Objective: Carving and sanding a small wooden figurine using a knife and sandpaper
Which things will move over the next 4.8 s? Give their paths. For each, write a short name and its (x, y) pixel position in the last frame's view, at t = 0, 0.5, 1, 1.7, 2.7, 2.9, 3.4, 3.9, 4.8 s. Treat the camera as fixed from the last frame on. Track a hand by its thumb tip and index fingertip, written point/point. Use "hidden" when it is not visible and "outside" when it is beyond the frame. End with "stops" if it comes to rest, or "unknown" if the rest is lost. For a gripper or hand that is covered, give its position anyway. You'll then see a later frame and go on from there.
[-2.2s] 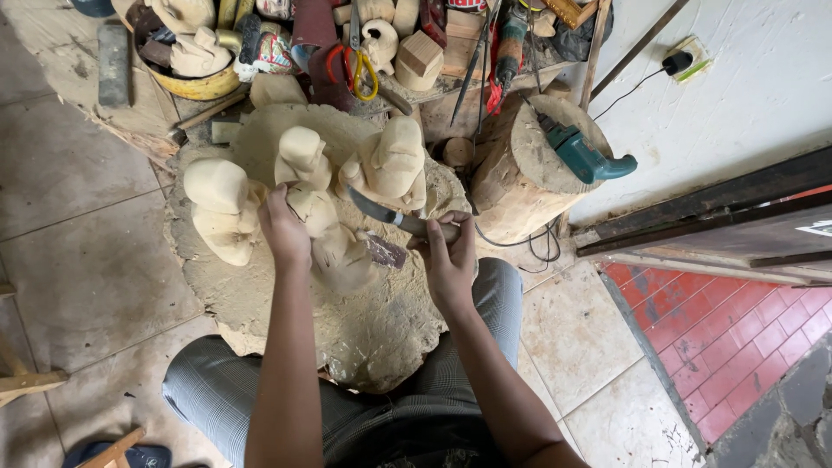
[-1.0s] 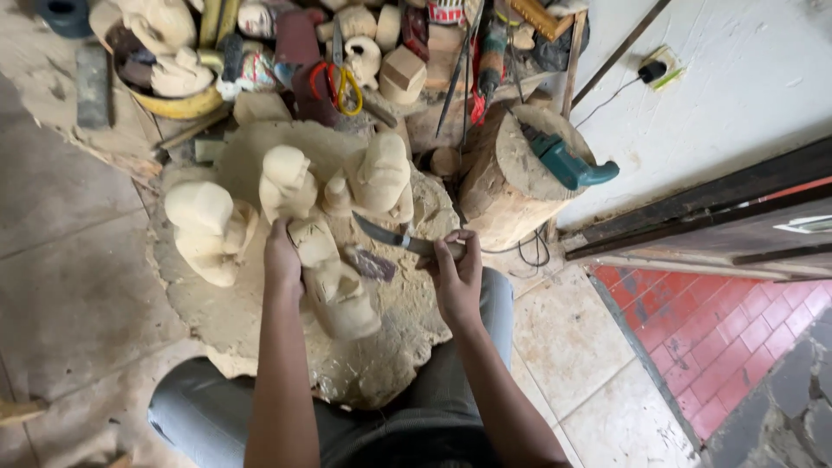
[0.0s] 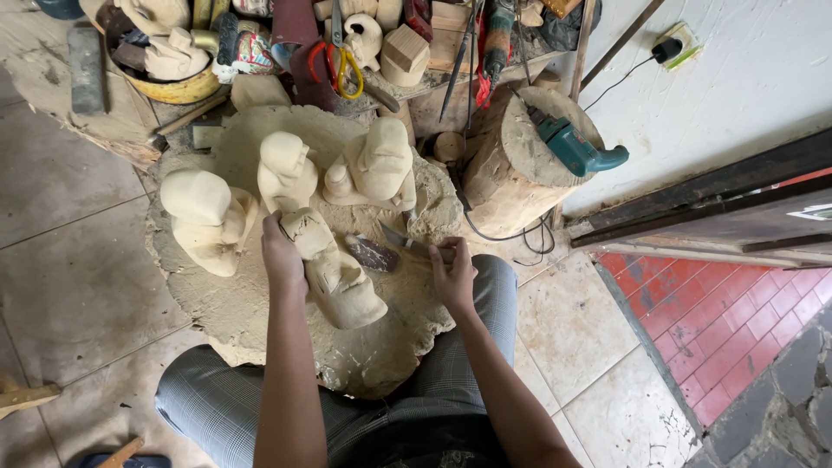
wooden figurine with black pen marks: (333, 272) (334, 272) (336, 273) (342, 272) (346, 273) (341, 273) (339, 276) (337, 277) (348, 284)
curved carving knife: (416, 246) (408, 251) (388, 246) (378, 241) (371, 244) (378, 234) (376, 237) (368, 245) (408, 229)
left hand: (281, 214)/(292, 203) (279, 212)/(293, 206) (293, 217)/(294, 205) (295, 224)/(292, 211) (288, 213)/(312, 226) (297, 217)/(309, 210) (283, 209)/(303, 214) (285, 205)/(305, 210) (293, 220)/(316, 221)
right hand: (434, 245)/(441, 245) (427, 250)/(434, 252) (396, 243)/(406, 243) (409, 234)/(421, 231) (392, 246)/(406, 254) (416, 229)/(423, 224) (414, 231)/(417, 224) (406, 242)/(413, 233) (454, 225)/(458, 222)

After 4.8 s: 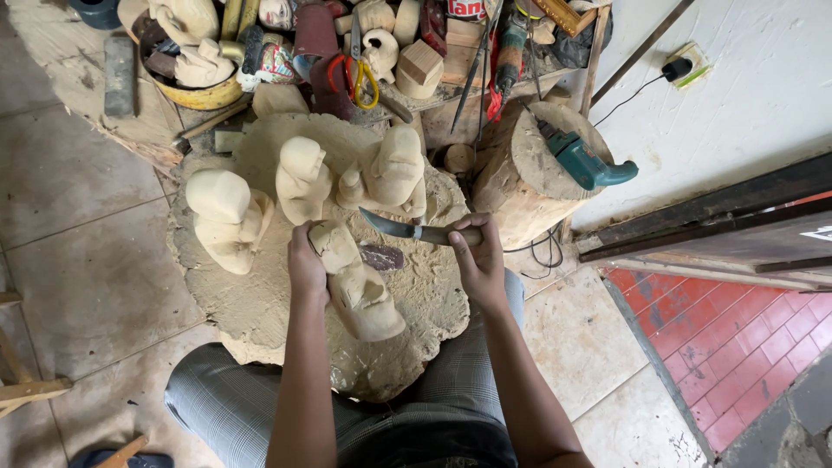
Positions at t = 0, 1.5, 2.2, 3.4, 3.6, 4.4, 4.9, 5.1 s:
wooden figurine with black pen marks: (358, 285) (359, 274) (353, 267) (318, 236) stops
curved carving knife: (419, 233) (430, 233) (441, 239) (457, 254) (467, 266) (446, 280) (436, 275) (432, 270)
left hand: (308, 221)/(329, 223) (322, 214)/(340, 215) (302, 212)/(323, 210) (288, 218)/(295, 202) (333, 242)/(291, 226) (420, 289)/(411, 256) (418, 287)/(408, 252) (413, 282)/(404, 249)
right hand: (463, 230)/(467, 227) (469, 232)/(475, 228) (458, 239)/(464, 234) (475, 258)/(479, 254) (484, 269)/(486, 268) (465, 283)/(466, 281) (453, 278)/(456, 278) (449, 275)/(454, 274)

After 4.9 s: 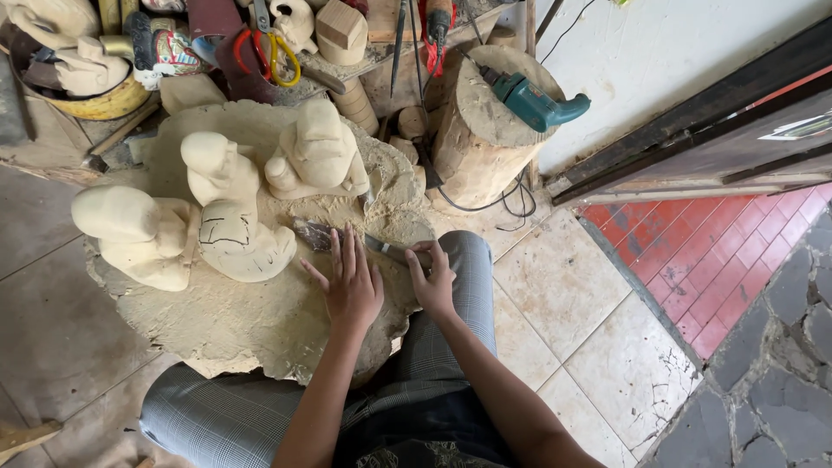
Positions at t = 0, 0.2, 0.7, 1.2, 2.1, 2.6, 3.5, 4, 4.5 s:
wooden figurine with black pen marks: (243, 242) (243, 242) (243, 242) (243, 242) (294, 258) (315, 258) (309, 259) stops
curved carving knife: (391, 251) (384, 246) (375, 232) (342, 218) (316, 218) (315, 223) (311, 224) (314, 223) (323, 220)
left hand: (374, 266)/(356, 233) (367, 263)/(351, 230) (350, 248)/(341, 224) (282, 249)/(272, 255) (215, 210)/(248, 204) (239, 211)/(267, 212) (237, 207)/(266, 212) (231, 206)/(258, 209) (233, 202)/(259, 207)
right hand: (408, 250)/(413, 249) (402, 248)/(408, 247) (402, 230)/(401, 230) (372, 212)/(374, 210) (346, 214)/(352, 208) (341, 220)/(347, 214) (340, 222)/(346, 216) (341, 218)/(348, 213) (351, 217)/(356, 208)

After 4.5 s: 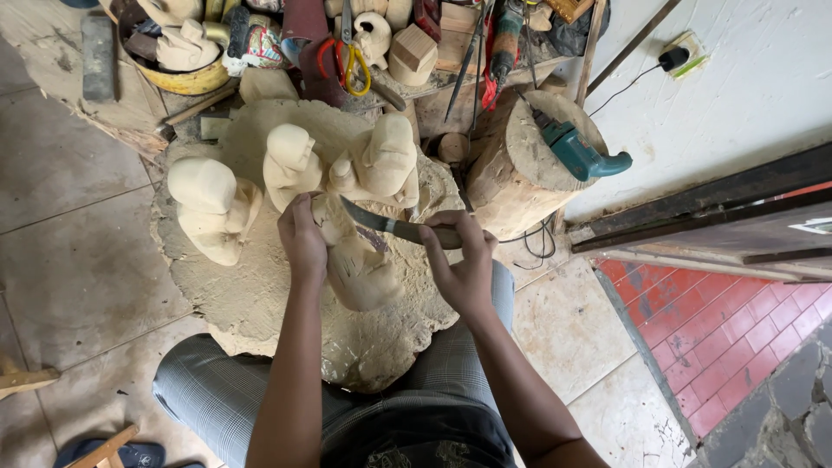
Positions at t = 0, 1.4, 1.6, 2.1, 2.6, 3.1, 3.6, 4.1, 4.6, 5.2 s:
wooden figurine with black pen marks: (354, 257) (361, 270) (359, 268) (354, 266) (354, 267) (354, 271) (359, 271) (360, 273) (354, 273) (353, 279)
curved carving knife: (395, 227) (398, 245) (397, 232) (395, 228) (392, 203) (396, 196) (386, 225) (413, 224) (427, 226) (432, 226)
left hand: (309, 195)/(330, 204) (325, 197)/(341, 206) (324, 200)/(340, 208) (318, 197)/(334, 206) (319, 199)/(338, 201) (312, 208)/(331, 206) (312, 206)/(334, 206) (306, 210)/(329, 212) (306, 211)/(327, 211) (303, 223)/(321, 215)
right hand: (421, 229)/(427, 222) (428, 242)/(430, 228) (427, 225)/(425, 212) (424, 219)/(416, 207) (420, 192)/(411, 181) (429, 192)/(426, 175) (400, 241)/(393, 234) (434, 236)/(434, 231) (455, 238)/(456, 230) (459, 238)/(460, 229)

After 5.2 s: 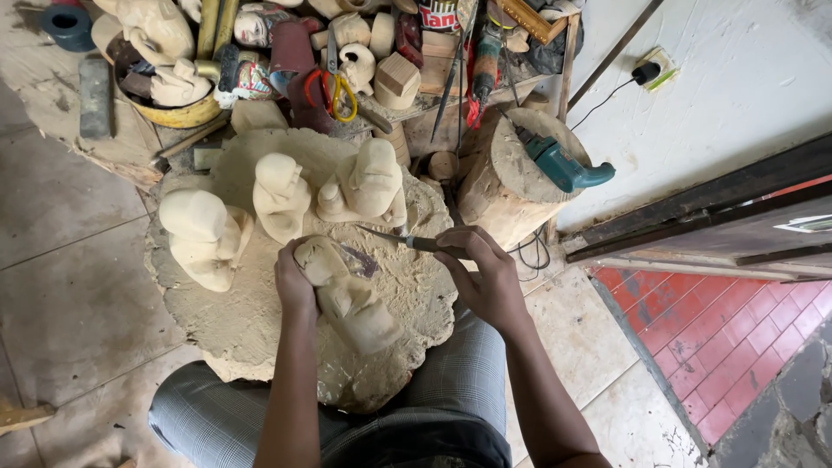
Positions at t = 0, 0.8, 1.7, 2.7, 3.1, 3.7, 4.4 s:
wooden figurine with black pen marks: (345, 298) (348, 306) (348, 306) (352, 284) (345, 286) (335, 284) (316, 271)
curved carving knife: (412, 242) (389, 266) (382, 230) (408, 244) (435, 248) (430, 265) (397, 265)
left hand: (292, 245)/(310, 237) (320, 232)/(337, 232) (318, 236)/(338, 234) (293, 230)/(316, 227) (290, 243)/(314, 235) (279, 234)/(302, 231) (274, 230)/(293, 222)
right hand: (439, 253)/(439, 244) (416, 259)/(408, 254) (407, 221)/(397, 211) (436, 258)/(435, 250) (464, 256)/(464, 249) (453, 266)/(454, 260) (417, 271)/(416, 262)

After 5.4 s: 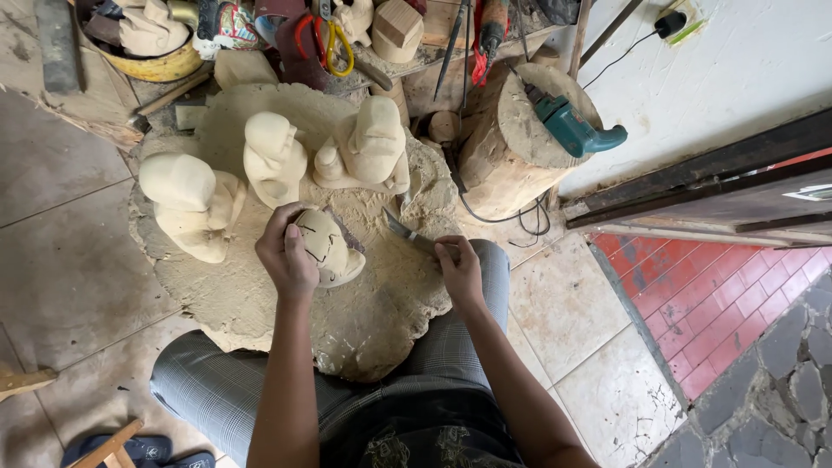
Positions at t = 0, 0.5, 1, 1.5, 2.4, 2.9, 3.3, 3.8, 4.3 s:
wooden figurine with black pen marks: (325, 250) (327, 249) (326, 249) (322, 249) (345, 247) (344, 246) (344, 253) stops
curved carving knife: (417, 239) (403, 247) (382, 233) (388, 224) (364, 219) (372, 203) (392, 200) (394, 197) (401, 198)
left hand: (289, 224)/(309, 209) (290, 227)/(307, 213) (289, 228)/(310, 213) (257, 212)/(284, 204) (279, 195)/(308, 200) (274, 195)/(301, 197) (281, 195)/(307, 199) stops
right hand: (438, 245)/(436, 239) (425, 254)/(422, 249) (394, 239)/(395, 233) (415, 228)/(415, 220) (398, 227)/(396, 216) (410, 217)/(405, 204) (428, 211)/(425, 199) (432, 207)/(431, 196) (438, 205)/(436, 194)

